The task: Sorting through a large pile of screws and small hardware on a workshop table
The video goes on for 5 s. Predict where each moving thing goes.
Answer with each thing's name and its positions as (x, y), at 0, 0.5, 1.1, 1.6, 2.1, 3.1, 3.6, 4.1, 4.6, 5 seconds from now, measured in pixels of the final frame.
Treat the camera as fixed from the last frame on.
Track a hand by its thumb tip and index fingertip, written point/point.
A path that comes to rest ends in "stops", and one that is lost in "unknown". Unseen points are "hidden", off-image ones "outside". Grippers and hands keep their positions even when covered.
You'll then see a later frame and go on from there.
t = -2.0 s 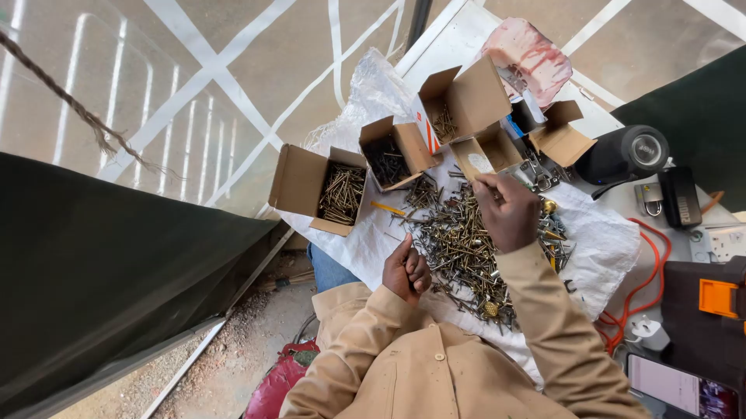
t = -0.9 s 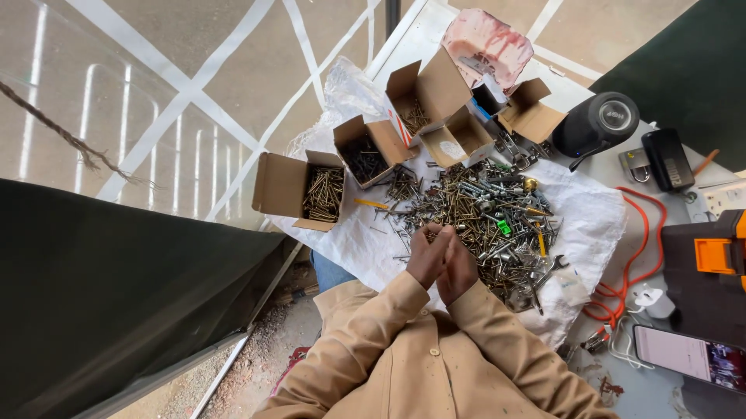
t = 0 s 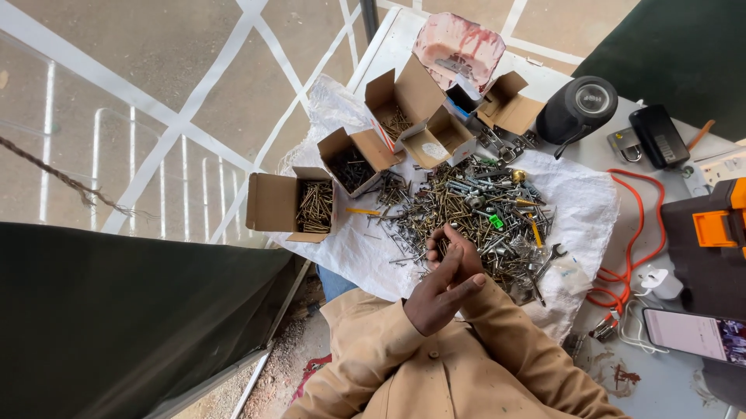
cardboard screw box with orange stripe: (401, 106) (401, 106) (401, 106) (397, 106) (393, 123) (391, 112) (399, 121) stops
handful of brass screws: (444, 247) (459, 243) (451, 246) (462, 255) (458, 248) hidden hidden hidden hidden hidden
left hand: (486, 272)/(463, 245) (474, 269)/(473, 252) (437, 223)/(438, 213) (410, 148)/(408, 139) (412, 168)/(409, 142) (415, 179)/(413, 155) (409, 166)/(406, 141) (438, 263)/(437, 258) (436, 267)/(426, 264) (432, 265)/(423, 262)
right hand: (448, 223)/(432, 235) (455, 219)/(447, 234) (453, 216)/(441, 230) (463, 225)/(451, 238) (457, 217)/(447, 230) (376, 104)/(381, 106) (449, 147)/(447, 137) (500, 270)/(501, 266) (487, 280)/(492, 278) (480, 235)/(483, 226)

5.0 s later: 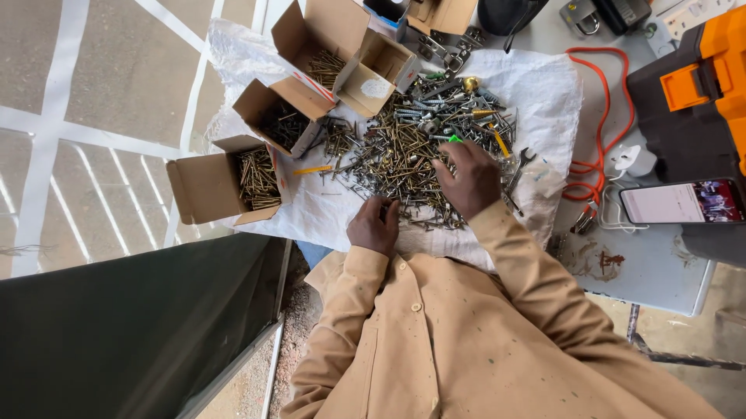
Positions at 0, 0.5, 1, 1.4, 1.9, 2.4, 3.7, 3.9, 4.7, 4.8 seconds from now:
small bunch of brass screws: hidden hidden (417, 192) (408, 209) (421, 206) (421, 195) (381, 201) (377, 202) (400, 196) (398, 196)
left hand: (398, 204)/(387, 204) (396, 203)/(387, 204) (426, 191)/(416, 173) (407, 196)/(404, 191) (418, 202)/(417, 196) (422, 199)/(416, 194) (377, 192)/(381, 192) (374, 195)/(376, 195) (404, 202)/(397, 197) (404, 202)/(397, 197)
right hand: (439, 159)/(440, 149) (422, 157)/(419, 155) (434, 187)/(426, 182) (430, 183)/(421, 167) (432, 186)/(430, 174) (434, 192)/(442, 184) (406, 175)/(406, 163) (408, 175)/(410, 172) (417, 190)/(408, 190) (408, 196)/(402, 196)

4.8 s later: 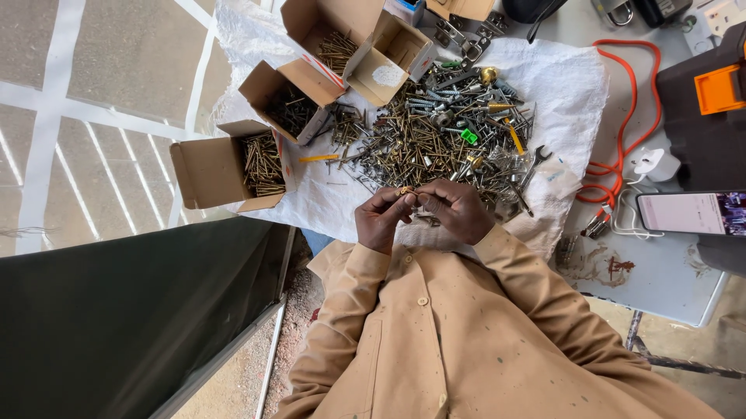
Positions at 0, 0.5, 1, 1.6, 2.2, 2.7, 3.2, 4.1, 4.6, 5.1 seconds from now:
small bunch of brass screws: (407, 191) (409, 192) (402, 196) (400, 194) (422, 191) (405, 194) (386, 190) (378, 189) (394, 186) (395, 186)
left hand: (412, 197)/(405, 190) (408, 191)/(407, 189) (401, 192)/(401, 191) (400, 192)/(401, 193) (433, 197)/(427, 197) (403, 190)/(403, 190) (387, 190)/(391, 183) (380, 190)/(389, 184) (391, 188)/(401, 181) (402, 188)/(408, 180)
right hand: (418, 192)/(411, 192) (414, 202)/(410, 206) (448, 168)/(458, 153) (462, 159)/(465, 157) (453, 176)/(449, 171) (444, 177)/(444, 173) (494, 132)/(495, 128) (442, 161)/(441, 158) (425, 182)/(426, 179) (407, 196)/(409, 197)

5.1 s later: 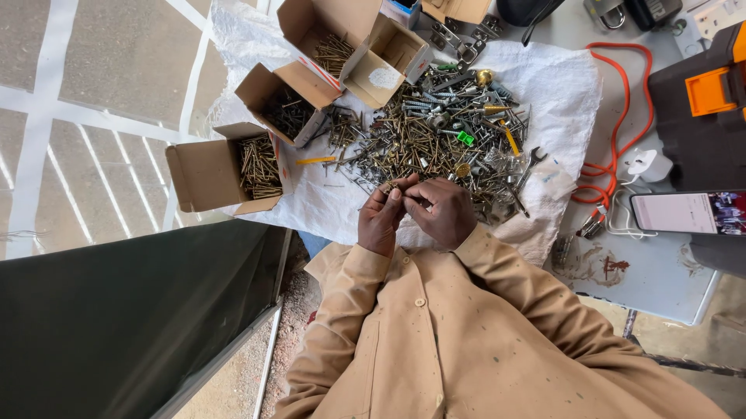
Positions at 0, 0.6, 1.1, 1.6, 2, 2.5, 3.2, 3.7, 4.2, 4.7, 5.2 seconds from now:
left hand: (398, 189)/(404, 180) (386, 190)/(392, 183) (391, 189)/(397, 183) (391, 189)/(397, 182) (391, 192)/(397, 184) (380, 189)/(388, 184) (384, 189)/(391, 183) (389, 187)/(396, 179) (392, 188)/(397, 180) (394, 190)/(404, 184) (385, 192)/(401, 185)
right hand: (403, 197)/(406, 197) (429, 152)/(440, 149) (433, 165)/(429, 163) (399, 192)/(401, 189) (405, 190)/(404, 189) (420, 154)/(426, 142) (436, 156)/(434, 159) (406, 187)/(405, 186) (399, 197)/(401, 194) (399, 199)/(396, 200) (398, 209)/(403, 218)

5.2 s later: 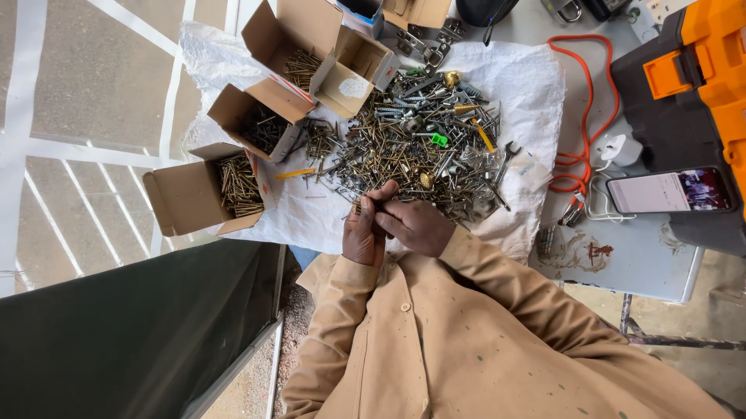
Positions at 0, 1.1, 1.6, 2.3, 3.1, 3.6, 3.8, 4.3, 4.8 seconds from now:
small bunch of brass screws: (364, 204) (365, 203) (364, 203) (365, 203) (377, 204) (377, 203) (375, 204) (341, 174) (268, 47)
left hand: (364, 199)/(379, 191) (369, 197)/(383, 190) (369, 198)/(383, 191) (369, 199)/(383, 192) (387, 198)/(397, 185) (382, 196)/(395, 184) (380, 196)/(398, 183) (335, 173)/(353, 173) (287, 47)/(281, 53)
right hand: (378, 214)/(385, 223) (463, 206)/(463, 190) (460, 197)/(462, 190) (463, 186)/(465, 181) (393, 200)/(394, 196) (388, 201)/(390, 195) (390, 200)/(390, 195) (396, 205)/(391, 199) (448, 194)/(446, 191)

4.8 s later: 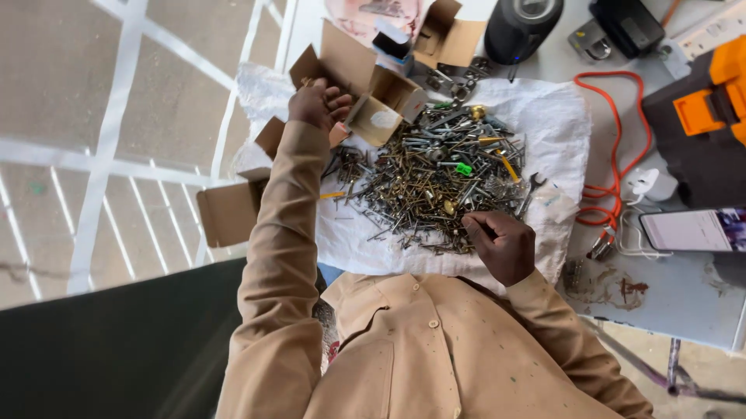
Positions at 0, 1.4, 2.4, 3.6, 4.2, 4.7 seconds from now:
left hand: (327, 84)/(321, 89) (420, 239)/(420, 234) (410, 229)/(406, 209) (399, 218)/(401, 204) (397, 220)/(399, 210) (404, 221)/(407, 211)
right hand: (467, 221)/(466, 218) (448, 237)/(448, 232) (430, 180)/(424, 179) (422, 199)/(422, 197) (438, 196)/(441, 188) (436, 198)/(441, 181)

